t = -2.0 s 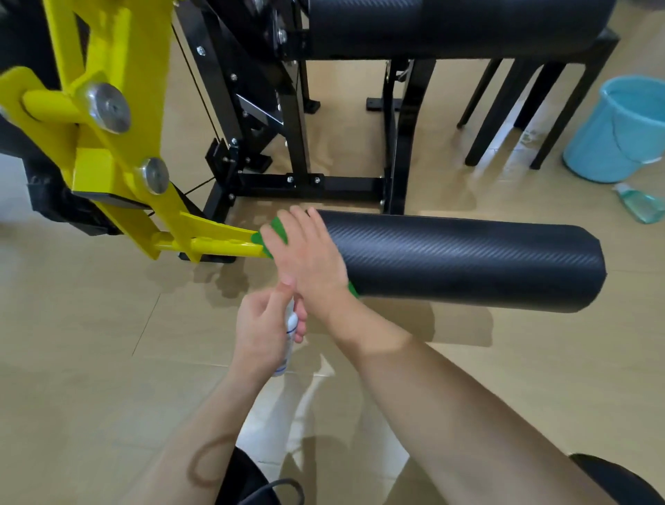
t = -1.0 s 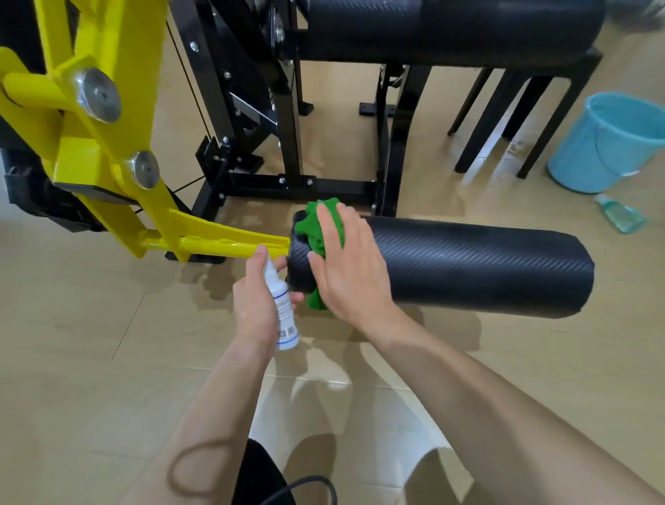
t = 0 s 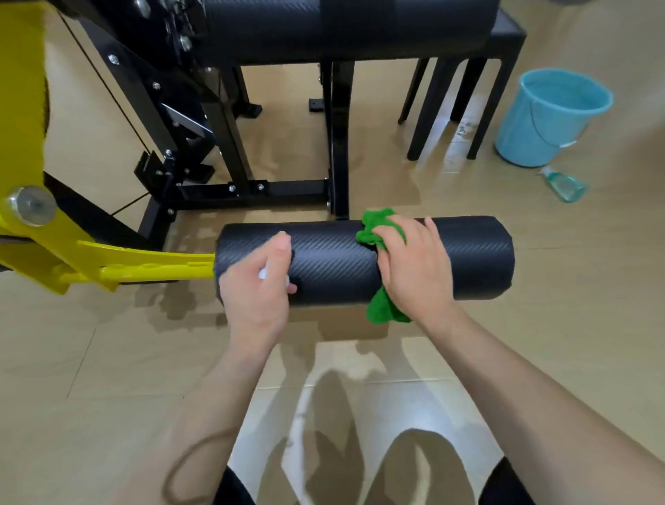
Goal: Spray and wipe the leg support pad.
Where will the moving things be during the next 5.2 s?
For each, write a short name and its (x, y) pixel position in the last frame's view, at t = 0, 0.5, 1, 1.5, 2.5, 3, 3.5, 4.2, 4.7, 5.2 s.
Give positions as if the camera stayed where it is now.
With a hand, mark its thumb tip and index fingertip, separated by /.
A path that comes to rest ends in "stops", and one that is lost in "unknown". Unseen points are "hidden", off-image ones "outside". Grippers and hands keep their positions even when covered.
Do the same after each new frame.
green cloth: (382, 258) (464, 250) (473, 252) (494, 298) (480, 322) (513, 335) (472, 272) (272, 231) (303, 260) (295, 263)
small white spray bottle: (267, 277) (339, 276) (337, 277) (347, 305) (429, 334) (459, 317) (357, 318) (197, 338) (184, 337) (218, 320)
left hand: (278, 238)/(293, 258) (354, 241)/(347, 290) (351, 244)/(362, 286) (369, 282)/(369, 287) (439, 274)/(452, 327) (466, 253)/(477, 299) (355, 253)/(371, 300) (173, 269)/(202, 311) (150, 278)/(187, 310) (193, 253)/(226, 293)
right hand: (384, 251)/(383, 237) (470, 233)/(466, 225) (478, 241)/(471, 228) (521, 262)/(515, 270) (480, 277)/(493, 288) (519, 292)/(530, 301) (475, 242)/(492, 240) (263, 222)/(267, 195) (308, 251)/(308, 229) (302, 267)/(294, 237)

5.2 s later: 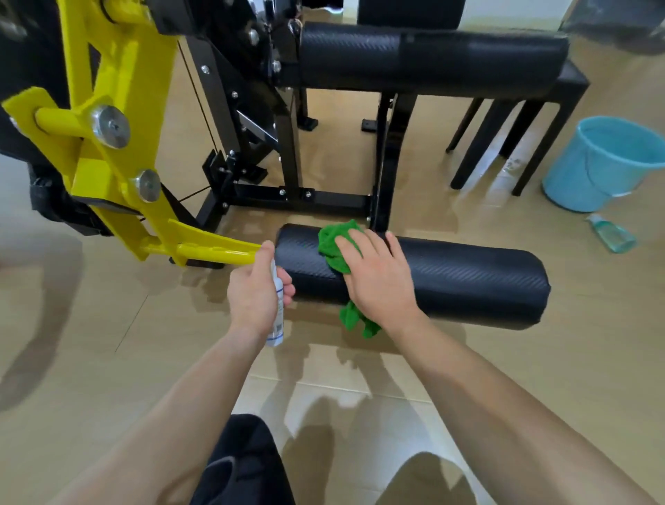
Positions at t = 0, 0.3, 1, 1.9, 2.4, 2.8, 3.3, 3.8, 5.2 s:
green cloth: (345, 267) (413, 264) (516, 299) (276, 249) (481, 282) (503, 310) (501, 346) (490, 359) (487, 306)
small white spray bottle: (277, 303) (332, 307) (373, 308) (249, 306) (380, 286) (390, 294) (424, 306) (414, 335) (379, 330)
left hand: (266, 243)/(287, 281) (326, 247)/(344, 289) (371, 249)/(389, 292) (237, 247)/(262, 284) (401, 239)/(398, 280) (405, 243)/(402, 285) (452, 262)/(441, 300) (447, 294)/(436, 329) (387, 268)/(395, 314)
right hand: (351, 271)/(348, 243) (417, 265)/(420, 246) (539, 269)/(533, 257) (283, 258)/(281, 244) (492, 284)/(493, 261) (526, 322)/(512, 273) (504, 333)/(506, 308) (495, 354)/(502, 303) (499, 285)/(512, 259)

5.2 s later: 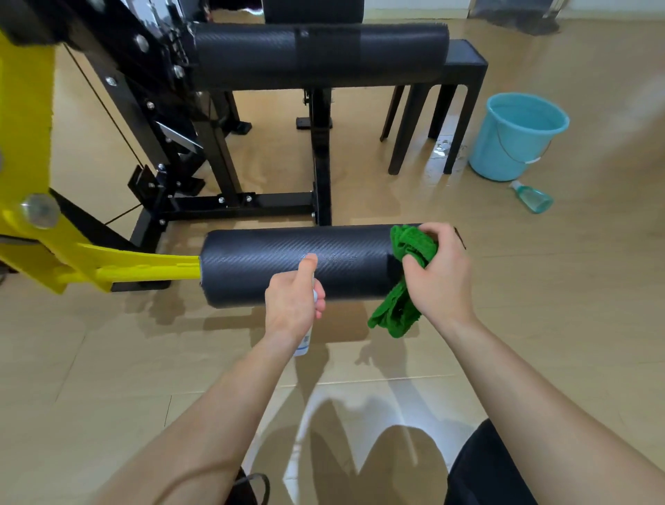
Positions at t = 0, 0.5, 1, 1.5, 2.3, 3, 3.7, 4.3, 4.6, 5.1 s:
green cloth: (403, 277) (295, 257) (231, 276) (206, 240) (282, 238) (445, 277) (414, 258) (349, 240) (299, 241) (276, 227)
small white spray bottle: (310, 318) (198, 328) (183, 329) (186, 323) (269, 297) (330, 283) (277, 291) (228, 277) (212, 264) (178, 300)
left hand: (310, 257)/(323, 299) (192, 272)/(209, 311) (165, 270)/(191, 305) (164, 267)/(197, 282) (259, 252)/(281, 275) (347, 262)/(330, 238) (276, 235)/(297, 257) (226, 220)/(248, 255) (209, 206)/(235, 240) (160, 245)/(186, 268)
right hand: (411, 256)/(417, 231) (294, 222)/(294, 196) (237, 288)/(232, 255) (190, 259)/(209, 242) (279, 255)/(278, 242) (483, 242)/(473, 243) (384, 245)/(386, 233) (357, 261)/(360, 231) (295, 261)/(297, 236) (294, 244)/(290, 233)

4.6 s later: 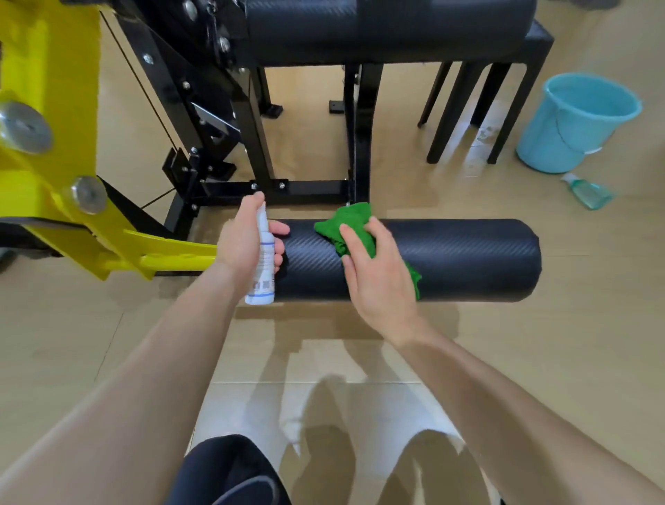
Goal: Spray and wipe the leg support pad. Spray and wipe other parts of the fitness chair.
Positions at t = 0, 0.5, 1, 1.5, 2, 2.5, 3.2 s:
green cloth: (355, 235) (330, 219) (246, 231) (481, 219) (335, 229) (444, 158) hidden
small white spray bottle: (263, 258) (228, 297) (212, 302) (349, 288) (293, 281) (320, 189) hidden
left hand: (262, 194)/(287, 232) (210, 235)/(236, 261) (184, 236)/(207, 254) (338, 220)/(353, 245) (273, 210)/(289, 230) (303, 80)/(339, 130) unknown
right hand: (351, 258)/(353, 229) (350, 239)/(345, 226) (242, 258)/(238, 244) (496, 240)/(497, 225) (328, 254)/(332, 242) (477, 115)/(478, 109) unknown

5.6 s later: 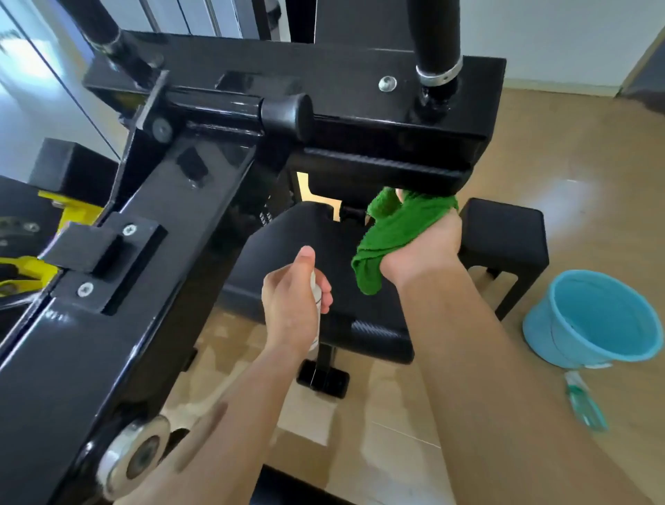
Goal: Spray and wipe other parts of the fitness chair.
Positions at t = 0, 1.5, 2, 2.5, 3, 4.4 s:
green cloth: (397, 227) (369, 251) (386, 210) (315, 143) (250, 186) (319, 254)
small white spray bottle: (315, 307) (313, 247) (289, 259) (261, 288) (246, 299) (267, 300)
left hand: (304, 249)/(326, 292) (300, 194)/(324, 240) (256, 204)/(290, 246) (240, 237)/(269, 274) (219, 241)/(257, 288) (259, 247)/(279, 282)
right hand: (424, 202)/(419, 194) (383, 225)/(374, 231) (329, 215)/(348, 198) (308, 160)/(309, 154) (281, 173)/(250, 153) (360, 244)/(346, 223)

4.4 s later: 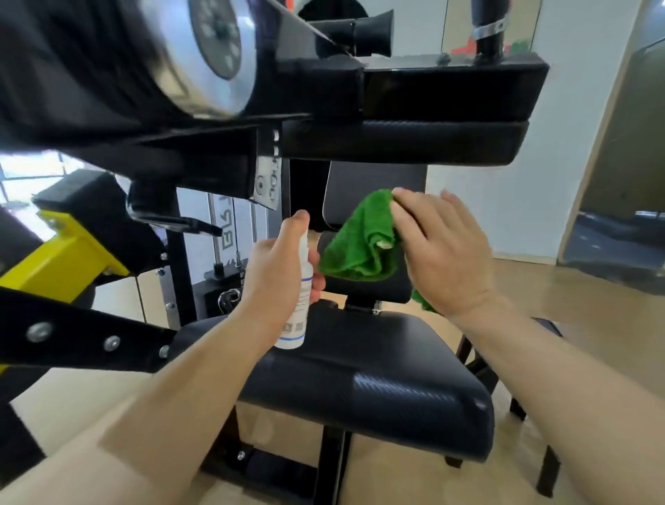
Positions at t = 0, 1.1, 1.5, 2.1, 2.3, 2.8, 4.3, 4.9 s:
green cloth: (366, 242) (172, 276) (233, 264) (234, 268) (226, 246) (224, 245) (204, 152) (248, 168)
small white spray bottle: (298, 292) (79, 334) (152, 273) (200, 236) (195, 239) (182, 247) (222, 163) (250, 181)
left hand: (304, 212)/(319, 262) (89, 244)/(96, 305) (149, 200)/(161, 252) (195, 160)/(208, 197) (190, 154)/(209, 201) (184, 155)/(197, 205) (221, 132)/(222, 144) (265, 169)/(251, 193)
right hand: (418, 218)/(400, 197) (184, 241)/(179, 256) (237, 240)/(239, 242) (233, 226)/(248, 228) (225, 224)/(236, 212) (221, 211)/(237, 199) (275, 214)/(265, 216) (300, 181)/(280, 187)

